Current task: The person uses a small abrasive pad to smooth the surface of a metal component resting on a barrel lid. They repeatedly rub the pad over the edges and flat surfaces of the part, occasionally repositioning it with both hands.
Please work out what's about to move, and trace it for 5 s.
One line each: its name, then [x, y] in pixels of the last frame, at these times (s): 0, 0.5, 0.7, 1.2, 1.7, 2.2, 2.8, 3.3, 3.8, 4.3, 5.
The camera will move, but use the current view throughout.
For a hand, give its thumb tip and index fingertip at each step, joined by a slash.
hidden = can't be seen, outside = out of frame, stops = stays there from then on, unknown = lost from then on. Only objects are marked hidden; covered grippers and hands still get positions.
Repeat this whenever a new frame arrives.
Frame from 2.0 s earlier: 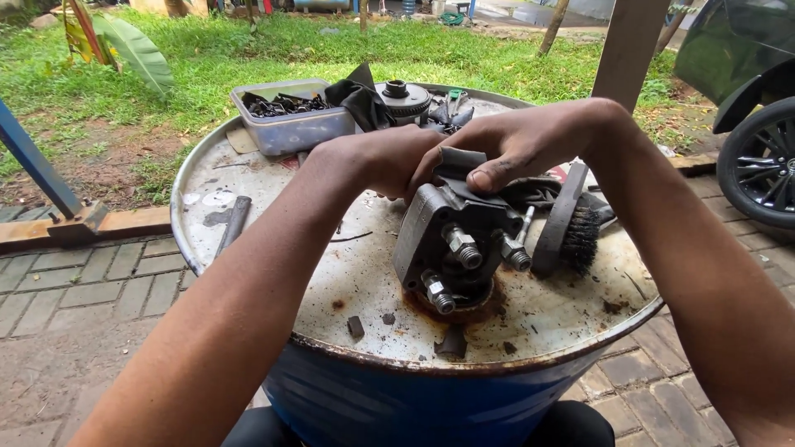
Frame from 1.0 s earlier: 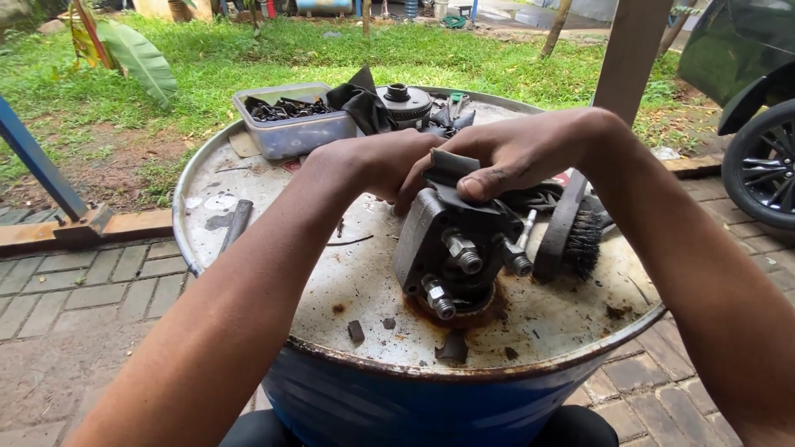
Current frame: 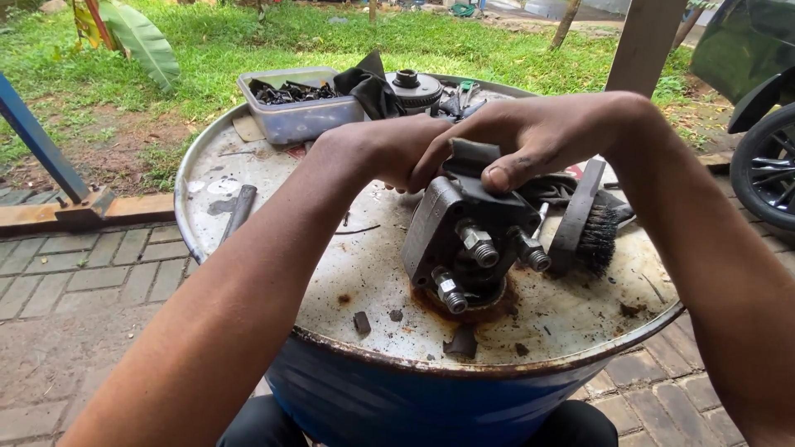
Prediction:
left hand: [418, 180]/[428, 178] [440, 178]/[457, 178] [437, 173]/[445, 175] [436, 172]/[449, 175] [422, 179]/[429, 182] [438, 184]/[442, 179] [445, 186]/[440, 168] [442, 183]/[442, 164] [441, 195]/[447, 170] [426, 195]/[447, 169] [436, 190]/[444, 167]
right hand: [491, 187]/[411, 177] [495, 189]/[415, 182] [500, 193]/[406, 180] [492, 186]/[412, 176] [491, 184]/[415, 185] [491, 180]/[420, 182] [463, 175]/[453, 198] [451, 182]/[451, 205] [455, 173]/[461, 200] [457, 164]/[469, 195] [460, 185]/[442, 205]

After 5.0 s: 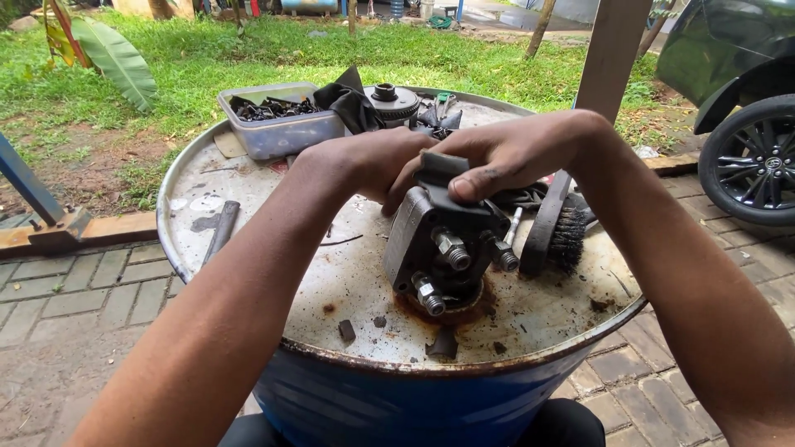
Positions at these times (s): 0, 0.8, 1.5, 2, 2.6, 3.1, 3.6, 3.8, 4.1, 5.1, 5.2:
dark gray abrasive pad: [443, 180] [445, 179] [454, 180] [439, 168] [458, 194] [456, 190] [451, 180] [451, 184] [452, 182] [449, 181] [446, 190]
left hand: [413, 201]/[421, 179] [426, 183]/[419, 174] [414, 188]/[418, 182] [420, 184]/[424, 177] [418, 186]/[417, 184] [415, 182]/[417, 188] [411, 188]/[417, 192] [411, 187]/[417, 189] [417, 189]/[418, 194] [422, 191]/[423, 193] [423, 192]/[426, 191]
right hand: [430, 198]/[417, 217] [431, 200]/[413, 219] [462, 202]/[412, 204] [442, 177]/[398, 187] [472, 209]/[395, 203] [476, 205]/[396, 196] [466, 197]/[399, 196] [465, 197]/[397, 190] [465, 198]/[399, 193] [465, 197]/[396, 199] [465, 202]/[396, 207]

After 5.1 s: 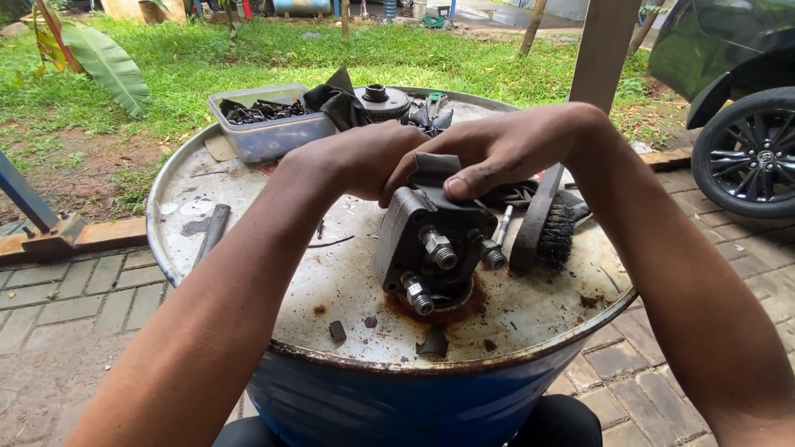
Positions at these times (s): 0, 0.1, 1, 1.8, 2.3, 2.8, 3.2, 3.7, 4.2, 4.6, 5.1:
dark gray abrasive pad: [436, 179] [434, 187] [434, 190] [432, 197] [439, 199] [445, 193] [440, 182] [451, 193] [443, 182] stops
right hand: [451, 194]/[386, 197] [451, 199]/[385, 205] [456, 200]/[387, 208] [452, 207]/[387, 202] [457, 211]/[387, 196] [464, 208]/[386, 195] [460, 198]/[389, 193] [470, 213]/[389, 196] [468, 202]/[391, 194] [472, 203]/[393, 194] [475, 207]/[390, 196]

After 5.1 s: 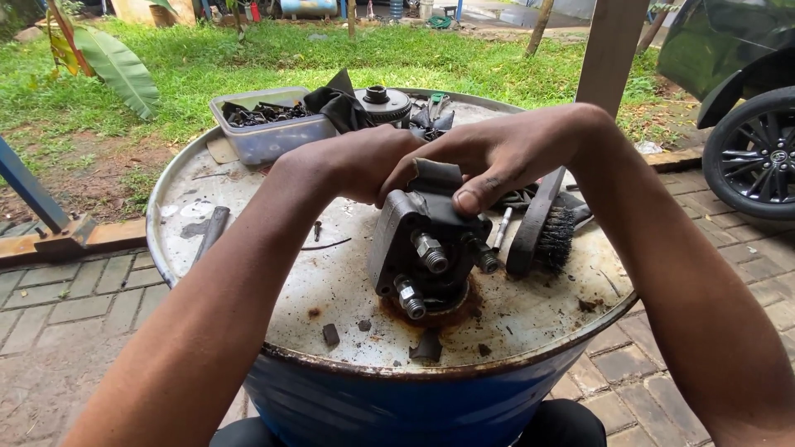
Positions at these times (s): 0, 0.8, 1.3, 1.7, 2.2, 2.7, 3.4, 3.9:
dark gray abrasive pad: [439, 187] [433, 189] [433, 191] [433, 188] [435, 190] [449, 212] [438, 189] [443, 190]
right hand: [462, 210]/[383, 199] [458, 205]/[385, 194] [461, 210]/[383, 200] [458, 207]/[386, 194] [458, 210]/[387, 194] [466, 231]/[388, 199] [461, 210]/[389, 194] [465, 216]/[388, 196]

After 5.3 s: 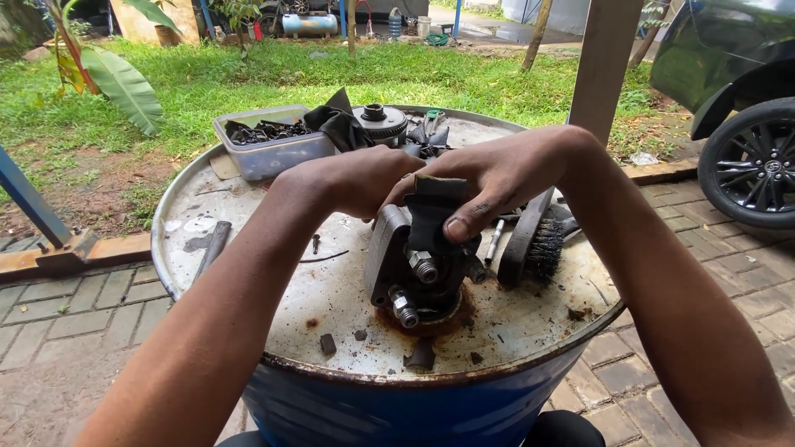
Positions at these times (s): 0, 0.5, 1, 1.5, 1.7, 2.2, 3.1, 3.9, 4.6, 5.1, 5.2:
left hand: [404, 211]/[408, 204] [395, 205]/[405, 200] [389, 207]/[401, 208] [381, 200]/[398, 200] [377, 203]/[411, 196] [380, 202]/[408, 195] [388, 205]/[408, 204] [400, 209]/[400, 206] [393, 209]/[409, 202] [382, 209]/[407, 204] [380, 206]/[407, 203]

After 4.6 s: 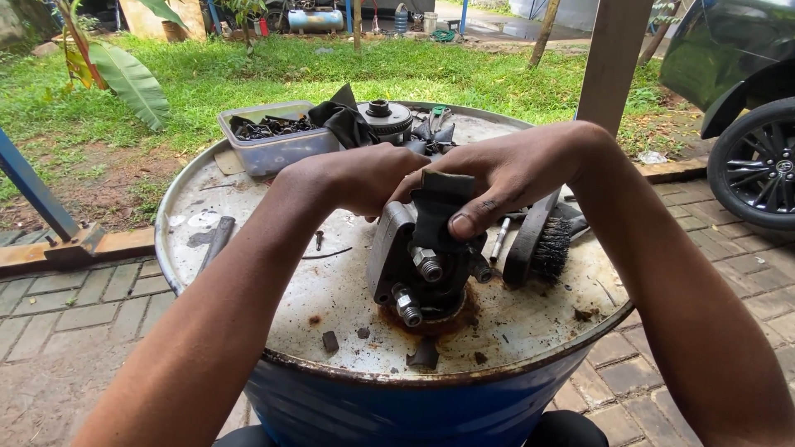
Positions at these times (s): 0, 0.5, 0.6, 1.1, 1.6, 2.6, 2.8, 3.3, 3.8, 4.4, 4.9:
left hand: [397, 206]/[414, 198] [386, 205]/[411, 201] [384, 202]/[411, 199] [404, 208]/[411, 207] [409, 209]/[412, 208] [394, 206]/[411, 203] [383, 205]/[414, 204] [404, 212]/[411, 210] [406, 209]/[405, 211] [388, 204]/[415, 198] [397, 211]/[412, 207]

